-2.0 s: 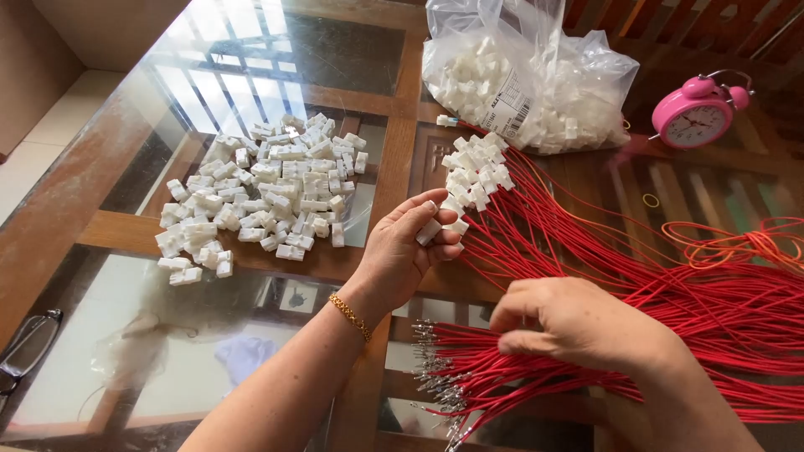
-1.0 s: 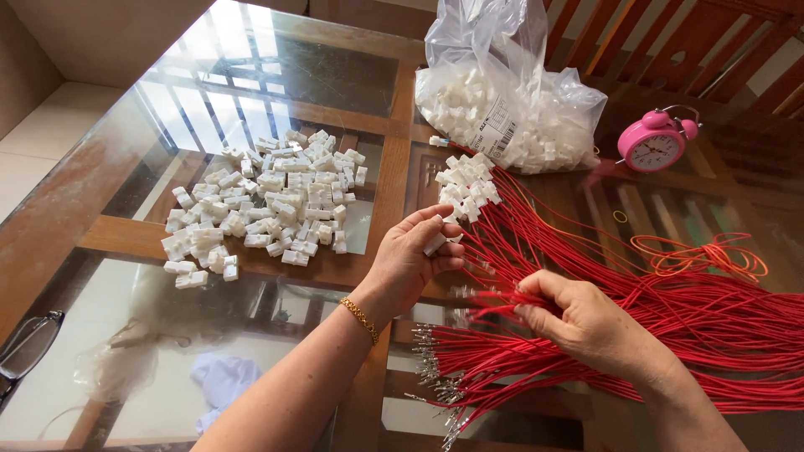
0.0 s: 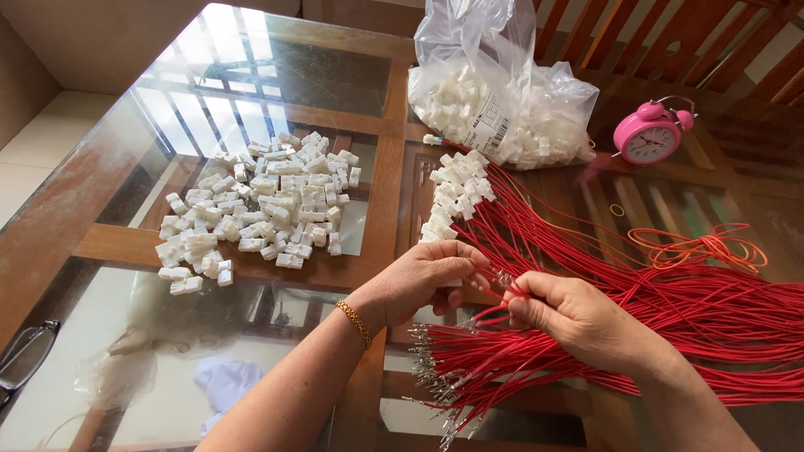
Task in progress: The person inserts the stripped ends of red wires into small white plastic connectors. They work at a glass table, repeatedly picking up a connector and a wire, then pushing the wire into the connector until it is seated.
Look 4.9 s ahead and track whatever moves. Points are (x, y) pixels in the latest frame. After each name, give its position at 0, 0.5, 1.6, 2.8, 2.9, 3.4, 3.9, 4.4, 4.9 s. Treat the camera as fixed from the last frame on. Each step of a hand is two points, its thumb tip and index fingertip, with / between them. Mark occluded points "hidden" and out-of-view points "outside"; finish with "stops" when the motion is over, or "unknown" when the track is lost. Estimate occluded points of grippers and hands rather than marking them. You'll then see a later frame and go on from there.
small bunch of red wires: (528, 299) (529, 270) (537, 262) (576, 240) (577, 240) (503, 253) (515, 222) (528, 223) (522, 226)
white plastic connector: (445, 273) (455, 290) (457, 271) hidden hidden (432, 249) (437, 244) (447, 229) (452, 229)
left hand: (474, 263)/(484, 268) (480, 272)/(488, 277) (470, 246)/(484, 245) (493, 273)/(485, 301) (497, 286)/(483, 307) (477, 262)/(469, 257) (438, 233)/(448, 215) (455, 236)/(465, 215) (461, 239)/(461, 220)
right hand: (511, 302)/(515, 323) (510, 270)/(506, 290) (512, 273)/(511, 285) (550, 207)/(550, 216) (548, 208)/(548, 217) (479, 264)/(481, 279) (490, 230)/(485, 239) (495, 233)/(494, 230) (493, 241)/(492, 235)

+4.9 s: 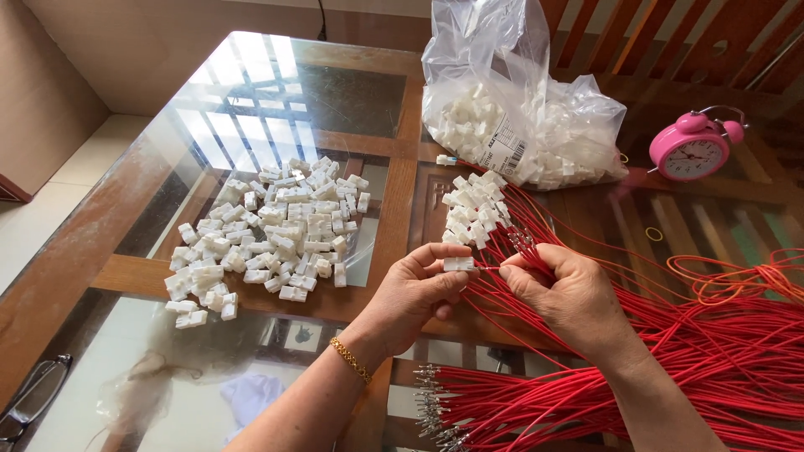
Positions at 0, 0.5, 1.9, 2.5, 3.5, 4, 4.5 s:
small bunch of red wires: (536, 261) (546, 257) (543, 261) (542, 263) (547, 245) (522, 265) (539, 250)
white plastic connector: (459, 264) (460, 263) (484, 249) (489, 255) hidden hidden hidden
left hand: (467, 276)/(469, 254) (449, 244)/(467, 269) (479, 229)/(487, 253) (484, 237)/(491, 262) (461, 221)/(463, 212) (509, 255)/(506, 248) (497, 246)/(502, 241)
right hand: (504, 277)/(503, 269) (513, 271)/(513, 263) (514, 264)/(517, 262) (517, 267)/(519, 266) (521, 245)/(511, 248) (503, 268)/(492, 279) (523, 257)/(518, 270)

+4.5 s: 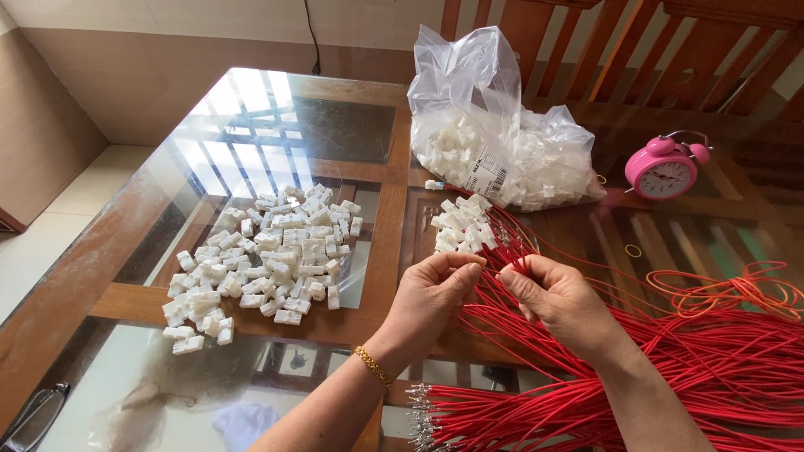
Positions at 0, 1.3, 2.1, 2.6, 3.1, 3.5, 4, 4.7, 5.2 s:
small bunch of red wires: (521, 267) (537, 267) (535, 271) (538, 271) (537, 269) (535, 270) (532, 274) (526, 261) (515, 272)
white plastic connector: hidden (464, 263) (458, 260) (463, 259) (469, 263) (476, 268) (478, 273) hidden hidden
left hand: (481, 265)/(486, 260) (447, 251)/(469, 248) (452, 255)/(454, 245) (456, 259)/(457, 245) (461, 264)/(461, 248) (469, 267)/(468, 253) (474, 271)/(474, 259) (458, 256)/(452, 235) (464, 255)/(468, 250)
right hand: (506, 275)/(503, 288) (511, 273)/(512, 277) (506, 284)/(508, 284) (512, 287)/(512, 286) (512, 286)/(514, 285) (510, 282)/(514, 280) (504, 286)/(506, 284) (506, 268)/(499, 275) (492, 281)/(486, 281)

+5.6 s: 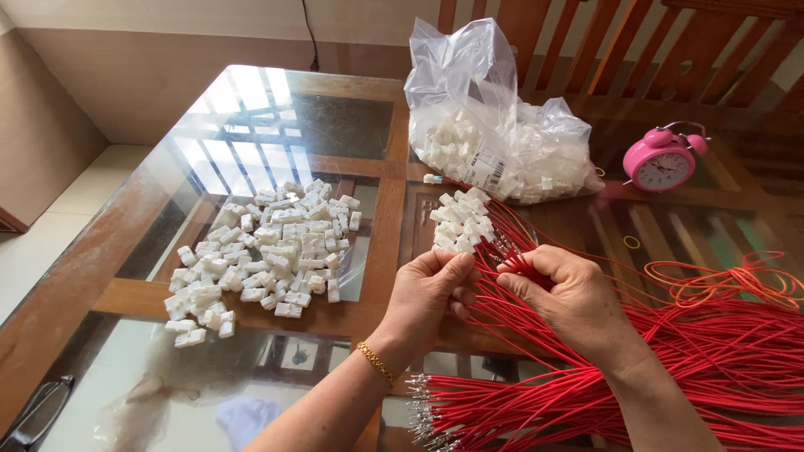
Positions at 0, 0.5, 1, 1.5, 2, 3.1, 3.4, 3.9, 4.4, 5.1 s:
small bunch of red wires: (525, 269) (518, 265) (543, 276) (551, 241) (539, 243) (532, 249) (529, 251) stops
white plastic connector: hidden hidden hidden hidden (461, 249) (466, 254) (469, 256) (470, 257) (474, 260) (475, 261)
left hand: (470, 255)/(471, 264) (481, 266)/(480, 268) (332, 299)/(337, 297) (426, 258)/(432, 239) (466, 261)/(465, 243) (470, 264)/(471, 246) (470, 265)/(472, 248) (471, 266)/(475, 247) (473, 270)/(479, 248) (479, 273)/(475, 254)
right hand: (499, 278)/(499, 273) (503, 275)/(508, 283) (506, 291)/(510, 278) (525, 247)/(524, 258) (509, 253)/(513, 262) (506, 260)/(506, 267) (503, 265)/(505, 271) (495, 270)/(497, 275) (501, 270)/(502, 271) (502, 269)/(501, 271)

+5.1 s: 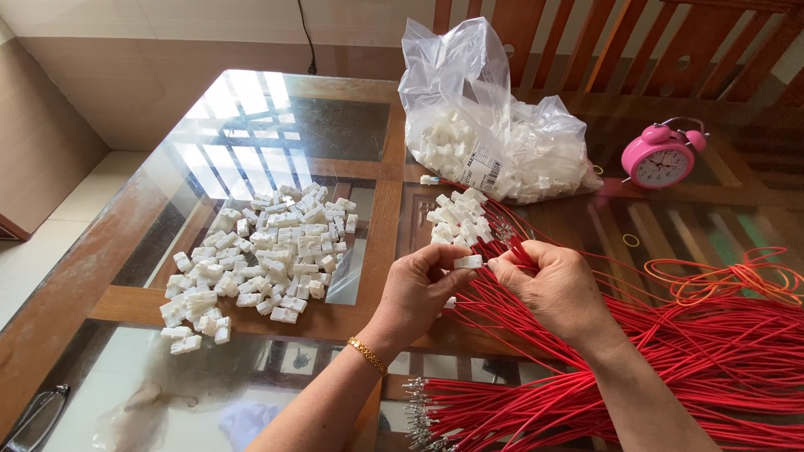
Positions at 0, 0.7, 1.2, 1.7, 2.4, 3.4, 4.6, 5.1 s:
small bunch of red wires: (523, 257) (518, 253) (513, 251) (492, 269) (513, 251) stops
left hand: (473, 275)/(469, 256) (473, 271)/(469, 254) (450, 264)/(444, 231) (473, 254)/(472, 252) (378, 234)/(376, 224) (422, 241)/(438, 218) (454, 245)/(455, 234) (461, 251)/(461, 241)
right hand: (496, 271)/(495, 273) (493, 260)/(493, 267) (493, 257)/(488, 255) (476, 279)/(471, 284) (494, 258)/(490, 262) (497, 254)/(493, 265) (495, 267)/(499, 274) (494, 271)/(498, 277)

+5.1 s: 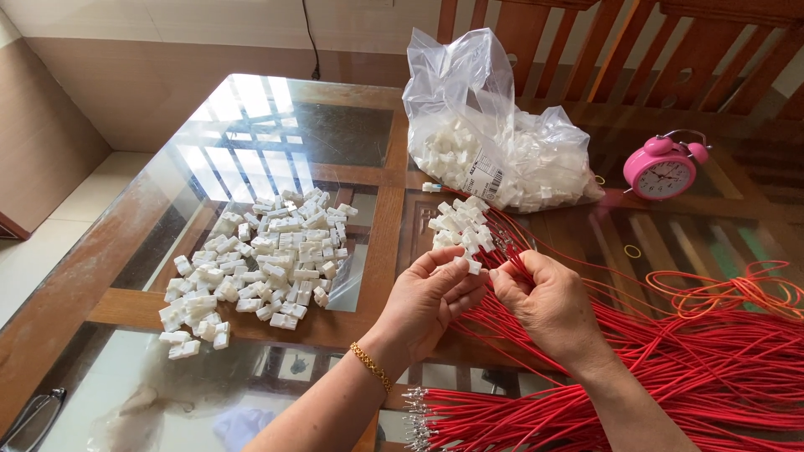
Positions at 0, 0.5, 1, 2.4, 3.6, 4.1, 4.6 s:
left hand: (463, 261)/(463, 250) (464, 263)/(468, 253) (468, 264)/(470, 252) (476, 271)/(477, 265) (350, 219)/(354, 213) (450, 268)/(448, 251) (466, 286)/(464, 265)

